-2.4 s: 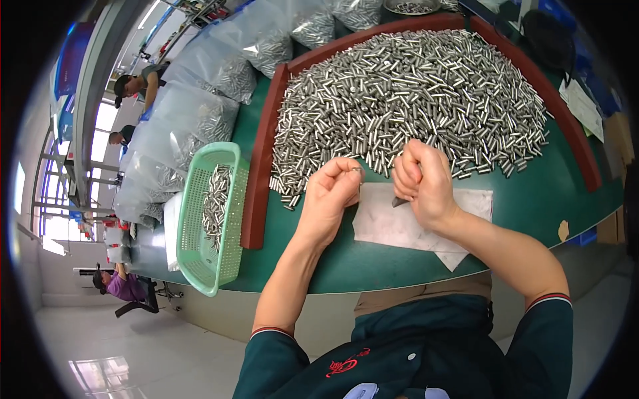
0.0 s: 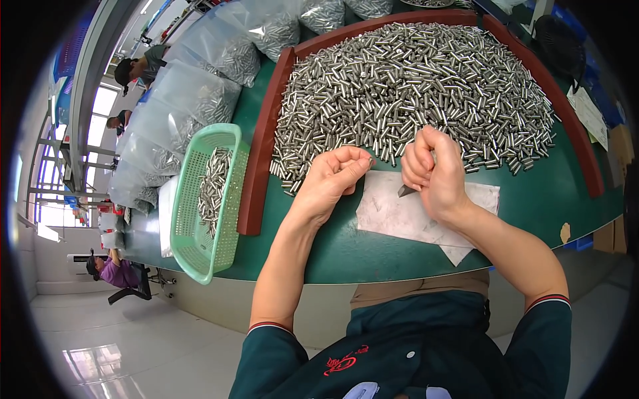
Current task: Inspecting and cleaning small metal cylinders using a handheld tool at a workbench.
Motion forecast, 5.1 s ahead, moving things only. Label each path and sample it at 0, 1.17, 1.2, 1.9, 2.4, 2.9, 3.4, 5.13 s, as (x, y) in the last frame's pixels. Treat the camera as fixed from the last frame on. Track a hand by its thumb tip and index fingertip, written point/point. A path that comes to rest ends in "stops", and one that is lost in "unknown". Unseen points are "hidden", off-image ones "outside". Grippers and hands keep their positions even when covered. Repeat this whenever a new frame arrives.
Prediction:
small metal cylinder: (369, 163) (395, 197) (395, 196) (353, 151) hidden hidden hidden hidden
small metal cylinder: hidden hidden hidden hidden (349, 146) (357, 151) (337, 142) (395, 195)
left hand: (368, 160)/(370, 165) (388, 199)/(380, 200) (388, 199)/(380, 199) (342, 145)/(349, 151) (348, 152)/(344, 146) (352, 149)/(356, 155) (330, 141)/(339, 142) (386, 199)/(382, 195)

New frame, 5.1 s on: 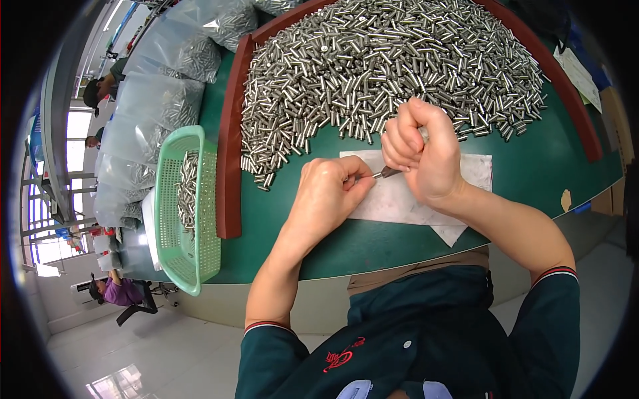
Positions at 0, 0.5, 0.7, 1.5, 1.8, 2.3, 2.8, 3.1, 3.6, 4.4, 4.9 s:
gray metal hand tool: (391, 170) (388, 174) (386, 171) (378, 157) (384, 173) (387, 174) (383, 168) (385, 172) stops
small metal cylinder: (375, 176) (376, 177) (375, 175) (373, 160) (363, 147) (359, 147) (323, 136) hidden hidden hidden hidden
left hand: (365, 182)/(361, 178) (366, 183)/(362, 179) (367, 179)/(363, 175) (364, 159)/(373, 155) (356, 150)/(364, 137) (353, 148)/(355, 140) (317, 138)/(322, 127) (299, 133)/(306, 137) (280, 124)/(293, 131) (304, 150)/(295, 146) (305, 145)/(299, 152)
right hand: (407, 101)/(419, 146) (402, 110)/(414, 154) (391, 124)/(403, 166) (405, 113)/(417, 158) (407, 109)/(417, 153) (409, 105)/(420, 148) (399, 105)/(415, 143) (402, 105)/(418, 146) (402, 104)/(416, 142) stops

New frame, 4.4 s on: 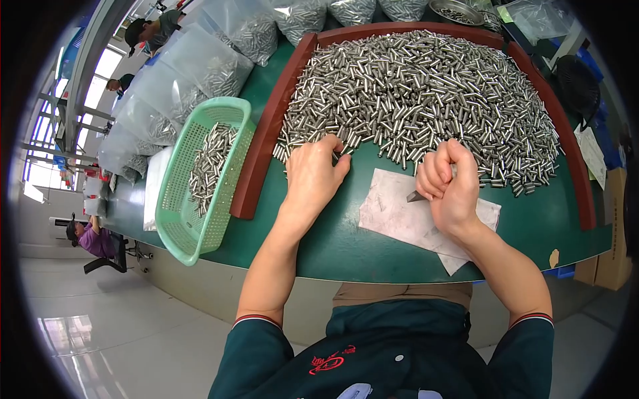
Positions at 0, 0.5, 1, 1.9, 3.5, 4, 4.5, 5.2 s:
small metal cylinder: hidden hidden (366, 146) (394, 200) (395, 204) (395, 199) (392, 166) (384, 158)
handful of small metal cylinders: hidden hidden (342, 156) hidden hidden hidden hidden (368, 173)
left hand: (341, 158)/(334, 152) (344, 153)/(337, 159) (366, 152)/(365, 145) (389, 206)/(386, 197) (389, 209)/(385, 199) (391, 205)/(388, 196) (385, 164)/(388, 174) (375, 146)/(392, 155)

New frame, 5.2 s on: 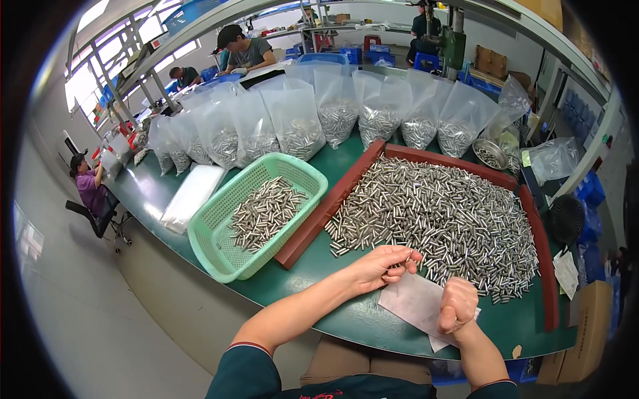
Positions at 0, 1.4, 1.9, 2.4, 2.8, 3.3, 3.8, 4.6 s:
gray metal hand tool: hidden hidden hidden hidden (447, 353) (455, 357) (500, 307) (471, 294)
stained white cloth: (423, 306) (423, 306) (423, 306) (423, 306) (423, 306) (432, 310) (436, 314) (446, 314)
small metal cylinder: (410, 259) (405, 247) hidden hidden hidden hidden hidden hidden
handful of small metal cylinders: (395, 266) hidden (368, 237) hidden hidden hidden hidden hidden
left hand: (408, 250)/(416, 259) (402, 242)/(404, 243) (377, 217)/(382, 222) (246, 189)/(234, 171) (338, 271)/(338, 263) (384, 319)/(394, 312) (390, 327)/(396, 319) (420, 276)/(416, 271)
right hand: (439, 306)/(446, 310) (429, 313)/(440, 318) (442, 340)/(455, 336) (445, 340)/(464, 341) (437, 345)/(450, 348) (447, 347)/(452, 345) (508, 297)/(488, 311) (472, 282)/(462, 300)

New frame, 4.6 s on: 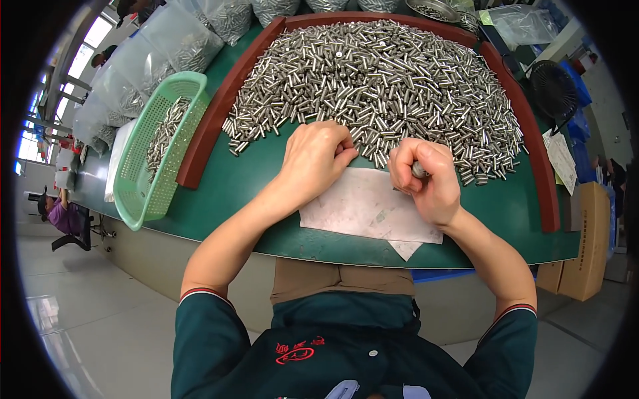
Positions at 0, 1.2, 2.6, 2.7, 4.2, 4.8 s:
gray metal hand tool: (418, 171) (399, 171) (375, 189) (375, 189) (370, 187) hidden
left hand: (349, 154)/(341, 149) (348, 184)/(348, 179) (346, 197)/(345, 196) (347, 197)/(345, 196) (327, 131)/(320, 123) (322, 129)/(321, 131)
right hand: (415, 151)/(406, 182) (445, 124)/(435, 168) (410, 133)/(407, 176) (410, 134)/(406, 177) (407, 137)/(406, 178) unknown

